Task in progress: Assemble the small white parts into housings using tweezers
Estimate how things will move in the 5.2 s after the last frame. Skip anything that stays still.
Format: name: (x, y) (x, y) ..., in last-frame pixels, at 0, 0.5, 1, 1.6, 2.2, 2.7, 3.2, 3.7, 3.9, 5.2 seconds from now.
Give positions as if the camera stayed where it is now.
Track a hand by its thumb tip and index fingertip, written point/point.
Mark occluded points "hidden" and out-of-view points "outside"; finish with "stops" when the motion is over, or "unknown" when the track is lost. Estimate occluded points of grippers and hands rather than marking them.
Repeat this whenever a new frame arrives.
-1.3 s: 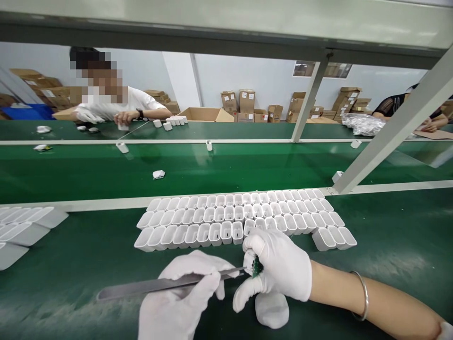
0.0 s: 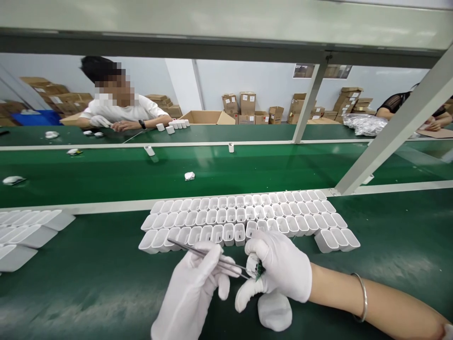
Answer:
metal tweezers: (211, 258) (208, 255) (175, 291) (187, 280) (208, 264) (190, 264) (200, 249) (191, 251) (189, 250) hidden
white insert with circuit board: (189, 176) (189, 176) (189, 176) (189, 176) (189, 176) (189, 176) (189, 176) (261, 177) (253, 176) (252, 212)
left hand: (224, 247)/(221, 255) (220, 241)/(220, 253) (224, 276)/(227, 297) (227, 266)/(231, 275) (229, 252)/(227, 266) (221, 251)/(216, 262) (216, 237)/(214, 251) (211, 238)/(207, 241) (214, 242)/(207, 241) unknown
right hand: (229, 330)/(253, 262) (237, 328)/(255, 261) (230, 324)/(255, 262) (228, 311)/(252, 259) (229, 319)/(252, 263) (230, 329)/(252, 264) (233, 299)/(258, 257) (252, 170)/(258, 168) (248, 179)/(253, 177) (245, 260)/(251, 264)

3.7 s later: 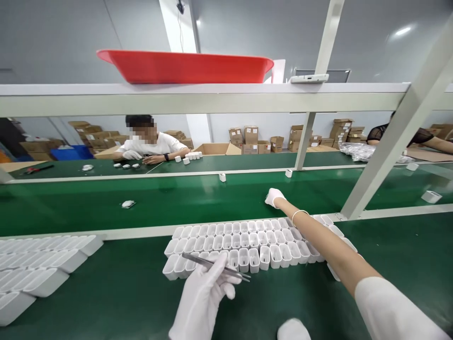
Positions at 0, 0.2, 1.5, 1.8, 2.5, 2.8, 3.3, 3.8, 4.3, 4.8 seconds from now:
metal tweezers: (217, 267) (215, 266) hidden hidden (230, 280) (235, 280) (231, 276) (212, 285) (215, 284) (221, 280)
white insert with circuit board: (268, 201) (262, 201) (265, 233) stops
right hand: (260, 195)/(265, 193) (257, 203)/(261, 202) (261, 280)/(266, 283) (263, 284)/(269, 291) (259, 293)/(266, 291) (254, 297)/(265, 287) (259, 294)/(267, 289) (264, 295)/(269, 289) (268, 300)/(266, 291) (266, 298)/(269, 288)

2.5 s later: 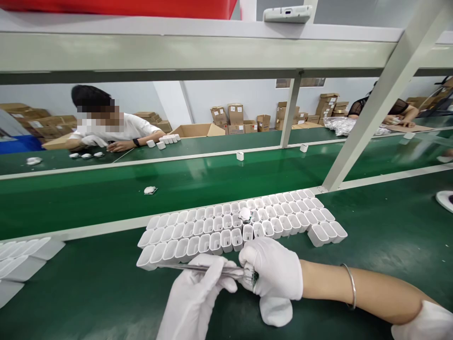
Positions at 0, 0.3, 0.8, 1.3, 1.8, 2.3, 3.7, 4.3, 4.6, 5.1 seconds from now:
metal tweezers: (202, 268) (209, 267) (206, 263) (184, 275) (188, 273) (194, 269) (193, 275) (204, 268) (203, 268) (210, 268)
white insert with circuit board: (249, 276) (250, 273) (252, 273) (250, 273) (250, 275) (251, 273) (253, 265) stops
left hand: (225, 253)/(230, 265) (217, 253)/(221, 265) (220, 250)/(221, 259) (220, 263)/(214, 266) (222, 261)/(217, 266) (219, 258)/(216, 266) (227, 263)/(222, 267) (232, 258)/(228, 262) (232, 262)/(227, 263) (226, 260)/(223, 262)
right hand: (242, 272)/(248, 270) (236, 277)/(245, 267) (240, 274)/(247, 269) (247, 273)/(250, 268) (251, 277)/(249, 269) (248, 276)/(250, 267) (251, 263)/(255, 262) (257, 266)/(254, 264) (250, 273)/(251, 265) (238, 280)/(249, 265)

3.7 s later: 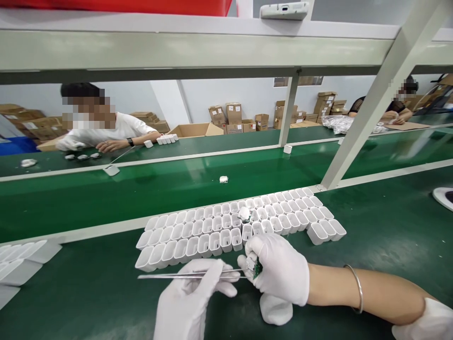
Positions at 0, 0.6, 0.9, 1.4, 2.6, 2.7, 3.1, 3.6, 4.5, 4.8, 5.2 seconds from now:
metal tweezers: (193, 276) (204, 268) (202, 268) (209, 268) (229, 290) stops
white insert with circuit board: (253, 264) (252, 264) (251, 266) (253, 265) (248, 266) (248, 267) (245, 263) (239, 281) (238, 265) (237, 270) (239, 279)
white insert with circuit board: (224, 179) (224, 179) (224, 179) (224, 179) (224, 179) (224, 179) (224, 179) (224, 179) (272, 183) (281, 184) (278, 193)
right hand: (251, 262)/(254, 261) (257, 265)/(253, 263) (250, 272)/(251, 264) (238, 279)/(248, 265) (246, 294)/(249, 262) (244, 301)/(249, 259) (241, 291)/(244, 247) (230, 278)/(226, 243) unknown

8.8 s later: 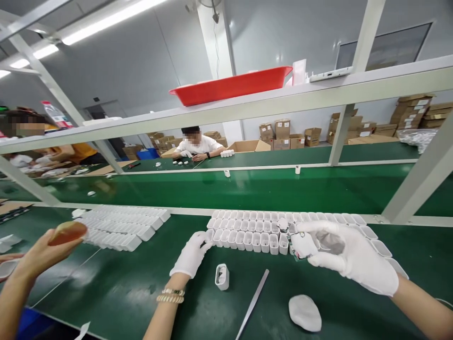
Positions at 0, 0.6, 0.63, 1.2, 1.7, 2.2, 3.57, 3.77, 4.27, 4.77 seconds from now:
white insert with circuit board: (302, 246) (303, 259) (300, 259) (281, 252) (278, 250) (280, 254) (277, 260) (286, 216) (310, 207) (338, 197)
white plastic housing: (209, 237) (268, 256) (269, 257) (269, 258) (268, 258) (269, 259) (276, 262) (285, 218) (308, 210) (337, 199)
left hand: (213, 241)/(212, 245) (265, 256)/(265, 236) (265, 258)/(266, 238) (265, 261)/(266, 243) (263, 261)/(268, 244) (266, 264)/(270, 247) (279, 273)/(276, 242) (236, 245)/(237, 230) (219, 243)/(216, 247) (212, 238)/(209, 242)
right hand: (304, 254)/(295, 232) (300, 271)/(288, 241) (299, 273)/(285, 242) (289, 273)/(278, 246) (290, 272)/(276, 251) (290, 271)/(289, 274) (271, 276)/(266, 261) (285, 216)/(281, 209) (281, 203)/(281, 197) (270, 212)/(272, 206)

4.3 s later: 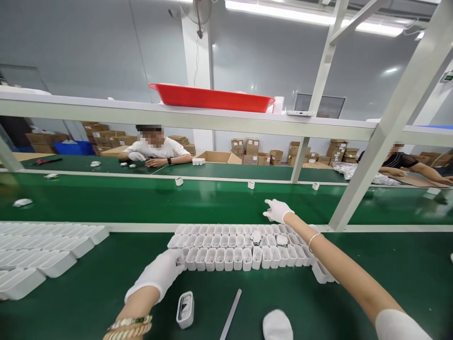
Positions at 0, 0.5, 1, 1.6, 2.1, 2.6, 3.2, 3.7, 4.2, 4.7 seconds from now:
white insert with circuit board: (288, 217) (310, 208) stops
white insert with circuit board: (256, 237) (258, 233) (251, 258) (256, 263) (252, 259) (250, 270) (250, 277) (249, 279) (251, 287) (251, 293)
white plastic housing: (288, 218) (309, 209) stops
white plastic housing: (180, 259) (177, 254) (222, 262) (242, 272) (237, 266) (236, 265) (239, 272) (242, 276) (250, 279) (257, 287)
left hand: (182, 265)/(178, 270) (176, 258)/(171, 264) (219, 269)/(215, 270) (231, 279)/(238, 257) (233, 276)/(231, 252) (227, 275)/(238, 252) (230, 282)/(239, 259) (235, 284)/(236, 262) (236, 285)/(240, 267) (250, 292)/(251, 274)
right hand: (257, 214)/(256, 209) (248, 223)/(248, 218) (255, 264)/(245, 258) (251, 295)/(261, 266) (258, 273)/(245, 248) (254, 275)/(244, 271) (254, 295)/(240, 244) (256, 288)/(244, 263) (263, 309)/(239, 239) (256, 308)/(236, 251)

